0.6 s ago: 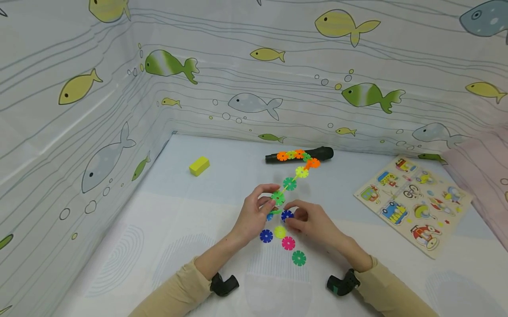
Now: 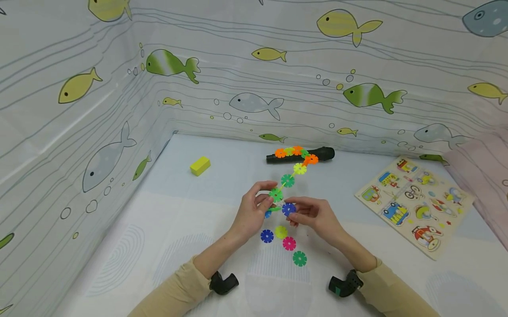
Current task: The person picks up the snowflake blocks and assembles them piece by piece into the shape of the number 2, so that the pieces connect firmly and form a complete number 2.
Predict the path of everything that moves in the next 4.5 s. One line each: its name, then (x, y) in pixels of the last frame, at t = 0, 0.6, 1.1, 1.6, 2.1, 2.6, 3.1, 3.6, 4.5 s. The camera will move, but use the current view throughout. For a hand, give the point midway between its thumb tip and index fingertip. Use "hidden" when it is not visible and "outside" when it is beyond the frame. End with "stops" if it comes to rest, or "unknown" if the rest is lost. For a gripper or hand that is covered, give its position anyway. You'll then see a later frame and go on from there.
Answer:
dark blue snowflake block: (289, 210) (288, 209) (287, 210) (286, 213) (285, 211) (284, 210) (280, 206) (277, 204) (281, 207)
right hand: (283, 210) (283, 209) (282, 210) (283, 212) (282, 210) (282, 209) (287, 201) (276, 199) (293, 213)

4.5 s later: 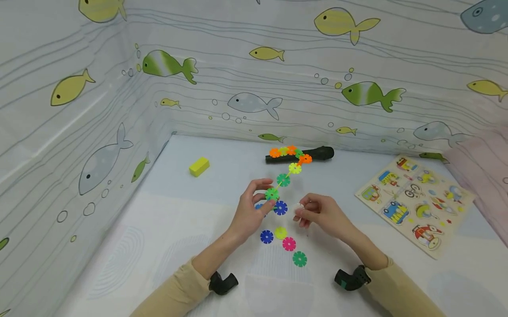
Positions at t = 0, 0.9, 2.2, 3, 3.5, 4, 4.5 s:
pink snowflake block: (289, 244) (289, 244) (289, 244) (289, 244) (289, 243) (292, 247) (299, 230)
right hand: (292, 213) (287, 217) (286, 217) (296, 221) (283, 245) (286, 247) (291, 230)

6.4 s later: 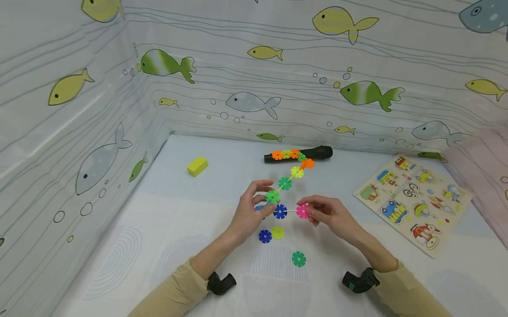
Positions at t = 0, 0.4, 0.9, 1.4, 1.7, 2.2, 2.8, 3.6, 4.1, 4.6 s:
right hand: (298, 208) (297, 208) (297, 208) (297, 207) (296, 208) (294, 211) (292, 211) (291, 209) (298, 237) (293, 261)

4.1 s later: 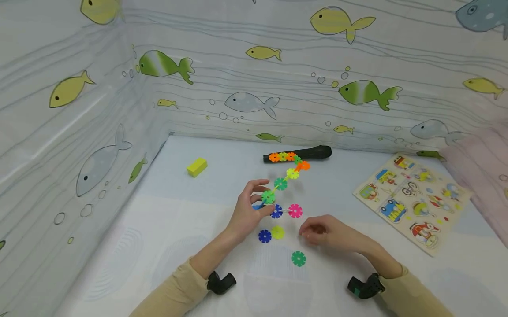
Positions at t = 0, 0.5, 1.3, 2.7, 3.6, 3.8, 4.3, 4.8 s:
multicolored snowflake block chain: (280, 184) (281, 188) (281, 200) (281, 199) (284, 203) stops
dark blue snowflake block: (276, 211) (276, 214) (275, 222) stops
white snowflake block: (286, 211) (286, 214) (284, 223) (283, 221) hidden hidden hidden (281, 221)
pink snowflake block: (295, 211) (295, 215) (292, 225) stops
green snowflake block: (298, 259) (297, 257) (301, 244) (303, 221) stops
left hand: (268, 194) (269, 197) (270, 208) (279, 219) (286, 223) (287, 222) (282, 222) (263, 216)
right hand: (298, 237) (292, 261) (296, 251) (298, 228) (296, 229) (295, 229) (296, 229) (298, 226)

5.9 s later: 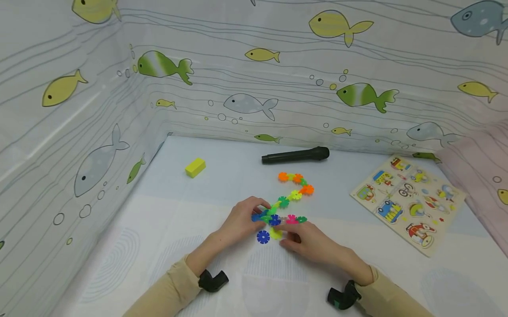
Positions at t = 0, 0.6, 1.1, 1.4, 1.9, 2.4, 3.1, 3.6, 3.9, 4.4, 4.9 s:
yellow snowflake block: (275, 234) (278, 235) (294, 235) (315, 213) (312, 218) (310, 221) stops
left hand: (264, 217) (263, 217) (264, 218) (269, 214) (298, 221) (295, 221) (296, 222) (296, 222) (295, 222) (264, 212) (257, 220)
right hand: (273, 240) (273, 241) (289, 242) (309, 222) (309, 223) (305, 221) (304, 222) (303, 222) (304, 223) (299, 220) (257, 241)

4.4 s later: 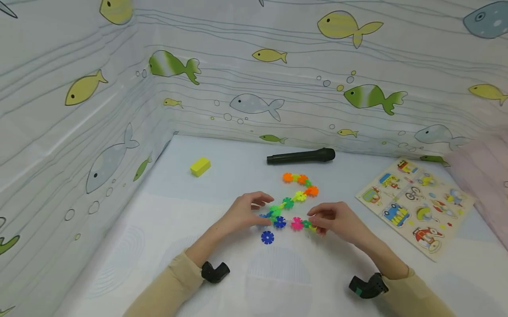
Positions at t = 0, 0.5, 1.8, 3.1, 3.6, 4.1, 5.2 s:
dark blue snowflake block: (268, 237) (268, 238) (303, 227) (325, 227) stops
left hand: (269, 212) (261, 220) (262, 222) (263, 221) (264, 222) (270, 211) (315, 229)
right hand: (304, 220) (262, 241) (300, 233) (321, 234) (322, 235) (320, 232) (320, 236)

